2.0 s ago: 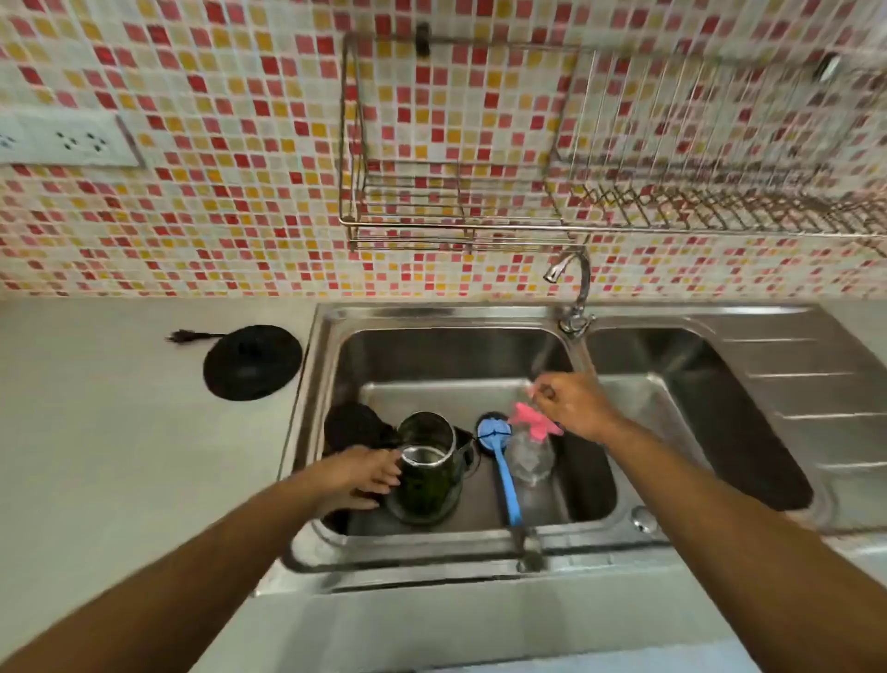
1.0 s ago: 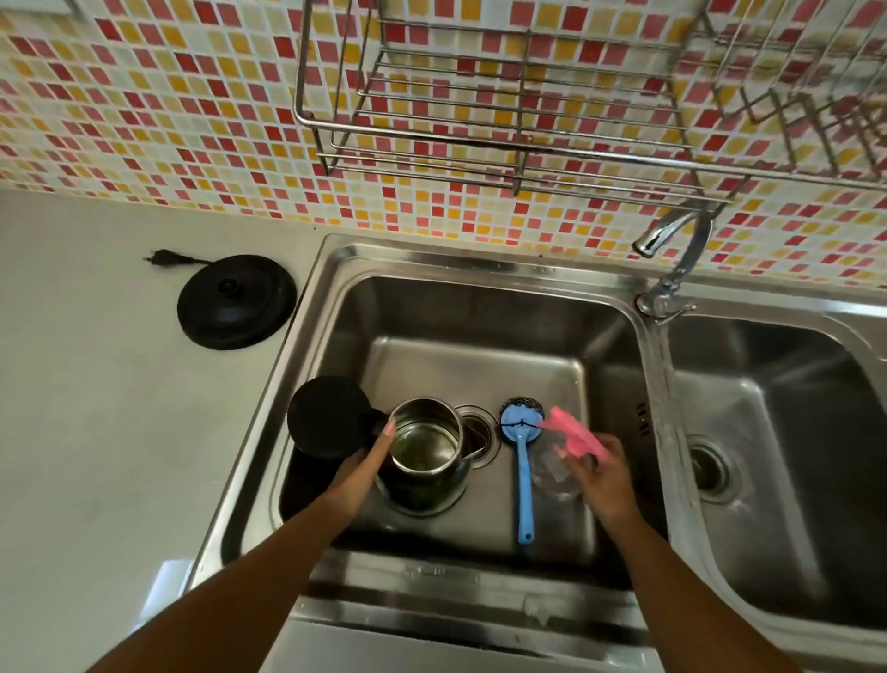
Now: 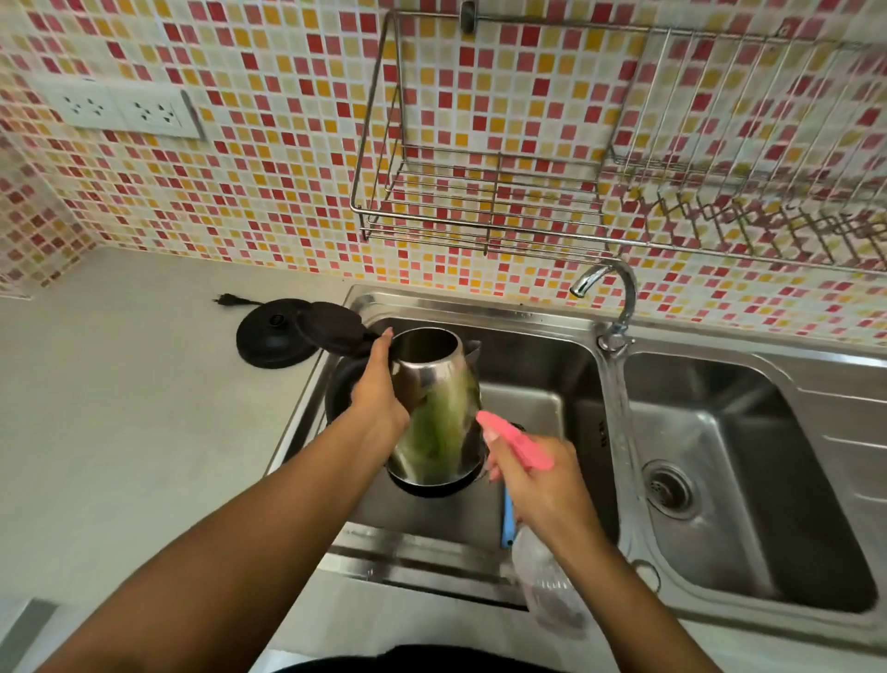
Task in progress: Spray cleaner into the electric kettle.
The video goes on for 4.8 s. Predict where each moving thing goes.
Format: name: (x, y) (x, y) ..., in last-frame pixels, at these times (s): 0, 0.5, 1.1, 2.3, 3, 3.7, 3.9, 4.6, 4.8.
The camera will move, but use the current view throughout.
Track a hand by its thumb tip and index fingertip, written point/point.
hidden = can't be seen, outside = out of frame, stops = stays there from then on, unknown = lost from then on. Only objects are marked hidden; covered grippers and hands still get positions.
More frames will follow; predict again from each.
stainless steel electric kettle: (432, 409) (435, 399) (427, 387) (425, 381) (425, 384) (424, 385) (425, 383) (427, 357) (424, 357)
clear spray bottle with pink trigger: (543, 541) (549, 562) (540, 559) (582, 548) (591, 549) (584, 540) (588, 534) (540, 557) (552, 552)
left hand: (400, 322)/(410, 348) (385, 322)/(409, 352) (371, 315)/(401, 352) (374, 313)/(395, 349) (375, 313)/(395, 348) (375, 308)/(395, 347) (378, 306)/(400, 342) (363, 288)/(392, 317) (356, 284)/(378, 316)
right hand: (487, 427)/(484, 470) (492, 451)/(505, 505) (475, 463)/(502, 513) (531, 436)/(539, 489) (539, 425)/(537, 475) (533, 410)/(531, 462) (539, 406)/(541, 457) (449, 469)/(481, 509) (478, 458)/(514, 510)

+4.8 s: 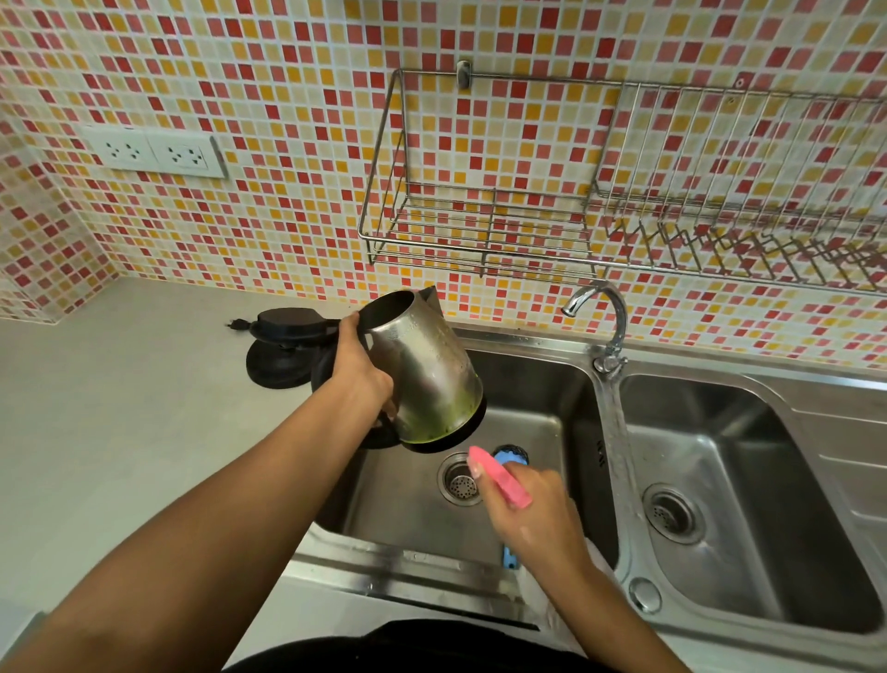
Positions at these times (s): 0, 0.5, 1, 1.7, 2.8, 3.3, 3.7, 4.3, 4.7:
stainless steel electric kettle: (424, 370) (418, 372) (420, 383) (416, 387) (406, 386) (397, 407) (388, 427) (393, 434) (393, 434)
clear spray bottle with pink trigger: (546, 552) (568, 550) (572, 530) (587, 531) (596, 505) (611, 497) (610, 492) (604, 485) (617, 471)
left hand: (362, 302)/(382, 333) (353, 312)/(372, 339) (346, 313)/(373, 335) (340, 302)/(364, 323) (338, 287)/(375, 308) (370, 317)/(400, 345) (383, 330)/(414, 356) (381, 331)/(428, 348) (386, 343)/(424, 352)
right hand: (474, 463)/(509, 513) (504, 443)/(522, 488) (498, 425)/(518, 478) (524, 424)/(537, 474) (527, 393)/(528, 449) (535, 385)/(514, 422) (526, 383)/(513, 425) (519, 371)/(505, 414) (529, 368)/(510, 397)

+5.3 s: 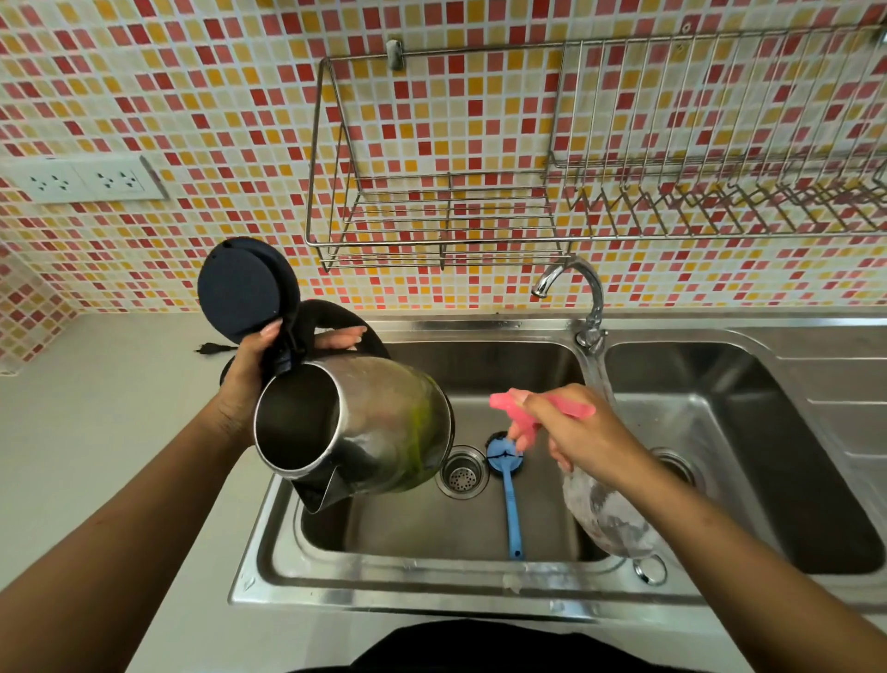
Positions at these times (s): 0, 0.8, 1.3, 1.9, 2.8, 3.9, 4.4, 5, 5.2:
stainless steel electric kettle: (352, 423) (358, 404) (382, 393) (380, 393) (379, 389) (390, 387) (392, 386) (397, 391) (403, 405)
clear spray bottle with pink trigger: (596, 483) (593, 504) (550, 510) (526, 501) (528, 484) (538, 478) (550, 471) (545, 457) (530, 450)
left hand: (304, 326)/(360, 335) (286, 309)/(335, 328) (337, 329)/(339, 335) (336, 325)/(335, 324) (336, 317)/(335, 319) (346, 316)/(350, 322) (348, 315)/(348, 318) (351, 328)/(356, 332) (365, 340)/(370, 351)
right hand: (516, 388)/(497, 422) (512, 407)/(502, 445) (448, 407)/(476, 452) (414, 386)/(484, 445) (400, 371)/(474, 424) (412, 363)/(480, 413) (420, 365)/(481, 412) (493, 375)/(495, 386) (510, 416)/(519, 400)

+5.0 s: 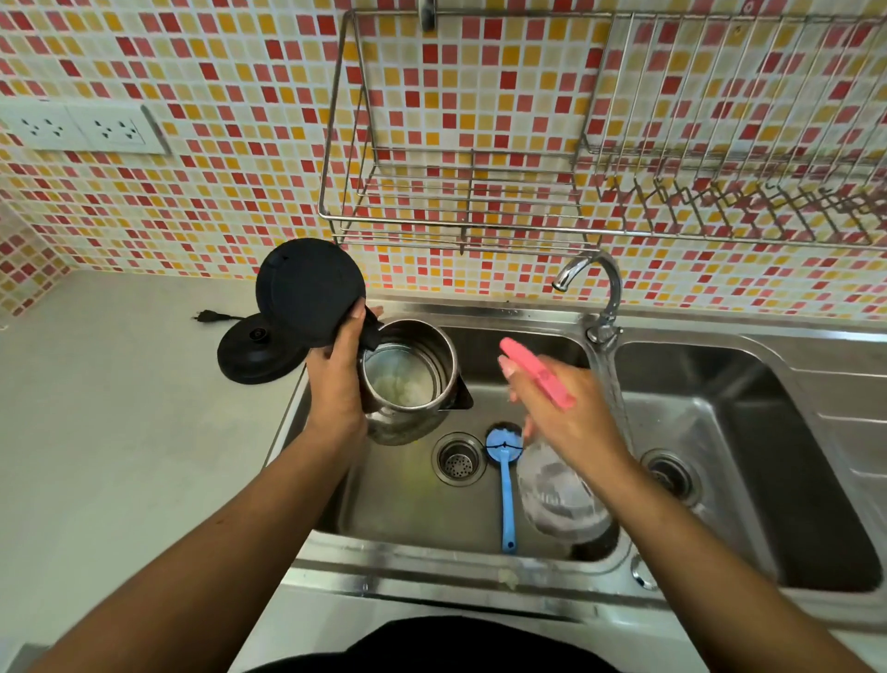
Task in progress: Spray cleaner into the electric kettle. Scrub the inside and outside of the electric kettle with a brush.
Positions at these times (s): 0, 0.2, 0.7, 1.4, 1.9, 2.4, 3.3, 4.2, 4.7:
stainless steel electric kettle: (406, 379) (411, 393) (415, 449) (408, 459) (409, 456) (410, 456) (411, 443) (405, 438) (406, 434)
clear spray bottle with pink trigger: (559, 461) (537, 445) (539, 467) (528, 460) stops
blue scrub brush: (506, 482) (506, 482) (506, 482) (500, 463) (493, 473) (480, 473) (447, 419) (426, 432) (426, 468)
left hand: (363, 310)/(367, 314) (377, 323)/(379, 334) (394, 401)/(386, 412) (378, 426)/(383, 439) (377, 449)/(340, 442) (382, 448)/(361, 439) (372, 389)/(368, 402) (367, 385)/(363, 403) (364, 384)/(361, 407)
right hand: (509, 371)/(509, 382) (519, 411)/(529, 395) (528, 454)/(554, 430) (485, 502)/(497, 497) (484, 489)/(495, 488) (490, 500)/(481, 476) (463, 445)/(459, 427) (450, 474)/(443, 448) (458, 511)/(443, 479)

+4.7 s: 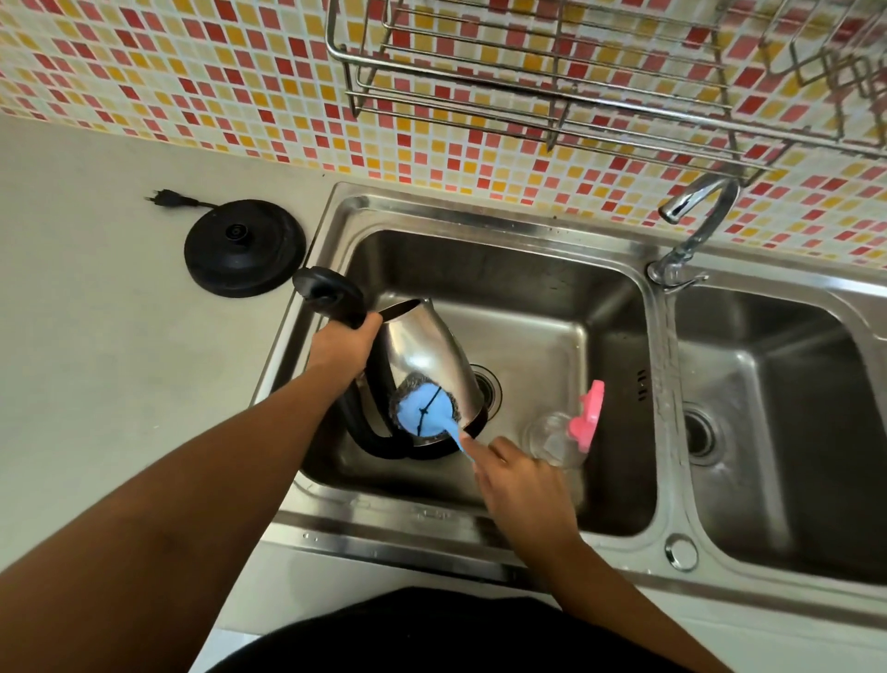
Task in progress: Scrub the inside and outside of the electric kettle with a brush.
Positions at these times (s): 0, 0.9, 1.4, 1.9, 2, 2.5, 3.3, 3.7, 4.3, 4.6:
stainless steel electric kettle: (421, 375) (410, 377) (413, 384) (418, 392) (420, 395) (417, 403) (415, 406) (414, 405) (418, 389) (417, 390)
blue scrub brush: (450, 427) (479, 426) (489, 431) (502, 432) (500, 407) (497, 401) (504, 447) (505, 469) (480, 407) (496, 406)
left hand: (375, 312)/(369, 337) (367, 310)/(360, 336) (371, 320)/(365, 349) (375, 331)/(367, 357) (375, 335)/(367, 360) (379, 350)/(370, 362) (379, 352)/(371, 359) (379, 351)/(371, 359) (375, 326)/(368, 352) (372, 326)/(365, 354)
right hand: (483, 475)/(467, 438) (504, 460)/(497, 435) (512, 452)/(503, 437) (521, 445)/(511, 430) (520, 427)/(511, 412) (516, 423)/(506, 407) (520, 458)/(511, 462) (516, 468)/(502, 477) (490, 428)/(483, 427) (506, 417)/(502, 412)

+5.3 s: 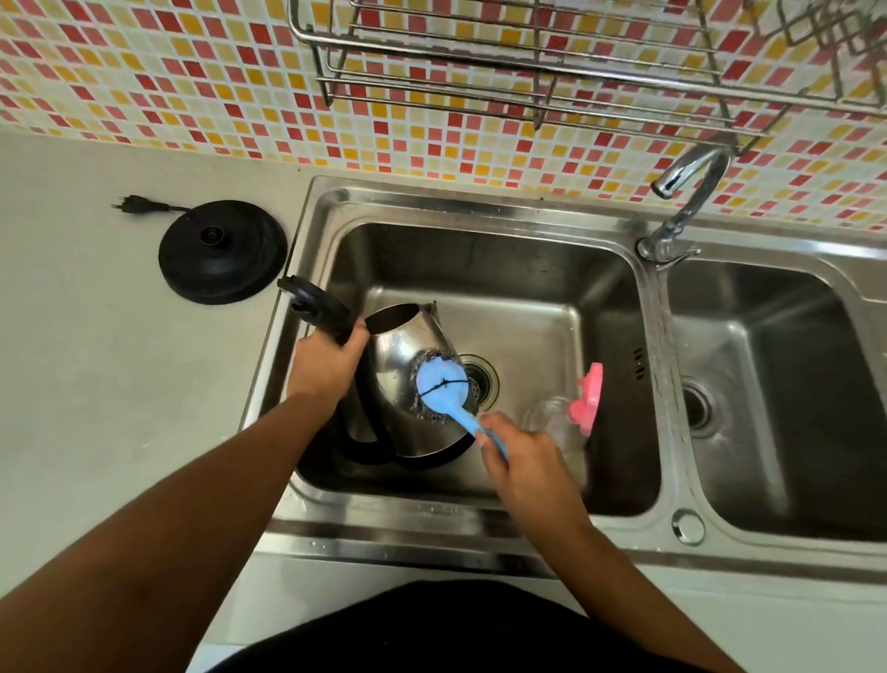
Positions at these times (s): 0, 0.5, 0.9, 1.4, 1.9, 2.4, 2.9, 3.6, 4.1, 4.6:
stainless steel electric kettle: (410, 384) (421, 402) (439, 391) (433, 379) (432, 379) (435, 373) (424, 367) (412, 340) (412, 351) (418, 361)
blue scrub brush: (467, 418) (507, 422) (523, 438) (513, 429) (520, 402) (515, 403) (536, 401) (502, 382) (524, 356) (543, 350)
left hand: (360, 318)/(357, 340) (393, 343)/(380, 364) (419, 374)/(400, 363) (408, 376)/(392, 357) (400, 361)/(344, 388) (434, 395)/(432, 391) (391, 420)/(410, 414) (369, 402)/(394, 373) (356, 410)/(374, 375) (354, 415)/(369, 391)
right hand: (482, 440)/(477, 426) (519, 429)/(510, 433) (533, 439)/(523, 443) (523, 423)/(513, 429) (530, 403)/(522, 405) (525, 405)/(516, 405) (548, 408)/(539, 403) (534, 414)/(521, 389) (543, 370)/(532, 354) (559, 351)/(549, 344)

